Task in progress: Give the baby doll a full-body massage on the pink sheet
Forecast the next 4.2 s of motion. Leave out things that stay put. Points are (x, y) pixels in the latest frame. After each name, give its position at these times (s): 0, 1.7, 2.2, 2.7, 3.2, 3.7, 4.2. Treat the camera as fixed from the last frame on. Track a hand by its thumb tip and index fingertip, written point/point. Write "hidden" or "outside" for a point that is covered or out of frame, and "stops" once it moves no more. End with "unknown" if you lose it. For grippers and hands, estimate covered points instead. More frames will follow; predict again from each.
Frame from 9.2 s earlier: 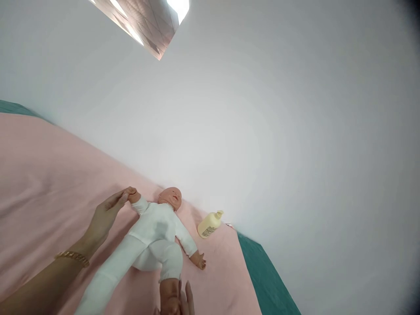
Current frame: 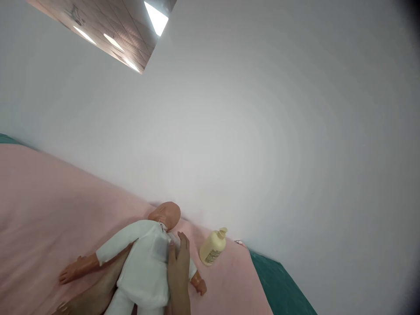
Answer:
right hand: (175, 241)/(178, 232) (162, 279)/(148, 282) (163, 277)/(150, 276) (162, 273)/(149, 274) (167, 246)/(158, 246) (166, 246)/(159, 240) (161, 243)/(157, 235)

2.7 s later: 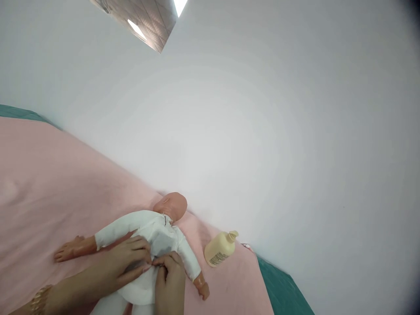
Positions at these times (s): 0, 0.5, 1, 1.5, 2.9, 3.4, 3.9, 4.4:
left hand: (149, 263)/(150, 268) (161, 231)/(163, 240) (160, 233)/(167, 235) (161, 233)/(166, 227) unknown
right hand: (164, 270)/(152, 268) (172, 241)/(163, 239) (171, 240)/(165, 233) (166, 237)/(163, 228) (146, 311)/(135, 302) unknown

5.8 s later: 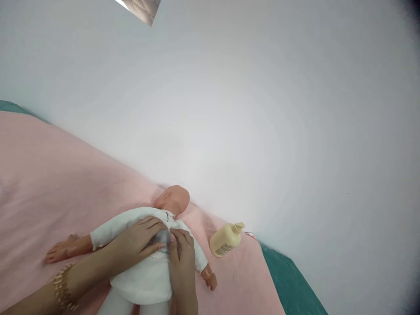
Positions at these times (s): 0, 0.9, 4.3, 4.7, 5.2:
right hand: (174, 235)/(168, 231) (170, 236)/(166, 230) (174, 260)/(160, 258) (173, 254)/(161, 254) (173, 237)/(166, 233)

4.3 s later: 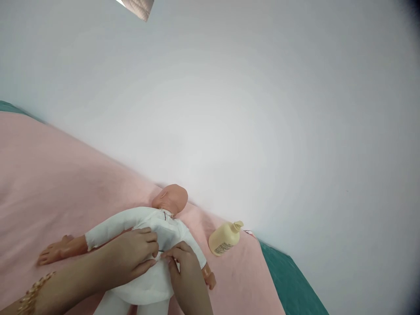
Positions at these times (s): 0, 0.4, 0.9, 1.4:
right hand: (171, 260)/(157, 258) (171, 253)/(159, 254) (170, 236)/(164, 233) (170, 236)/(166, 228)

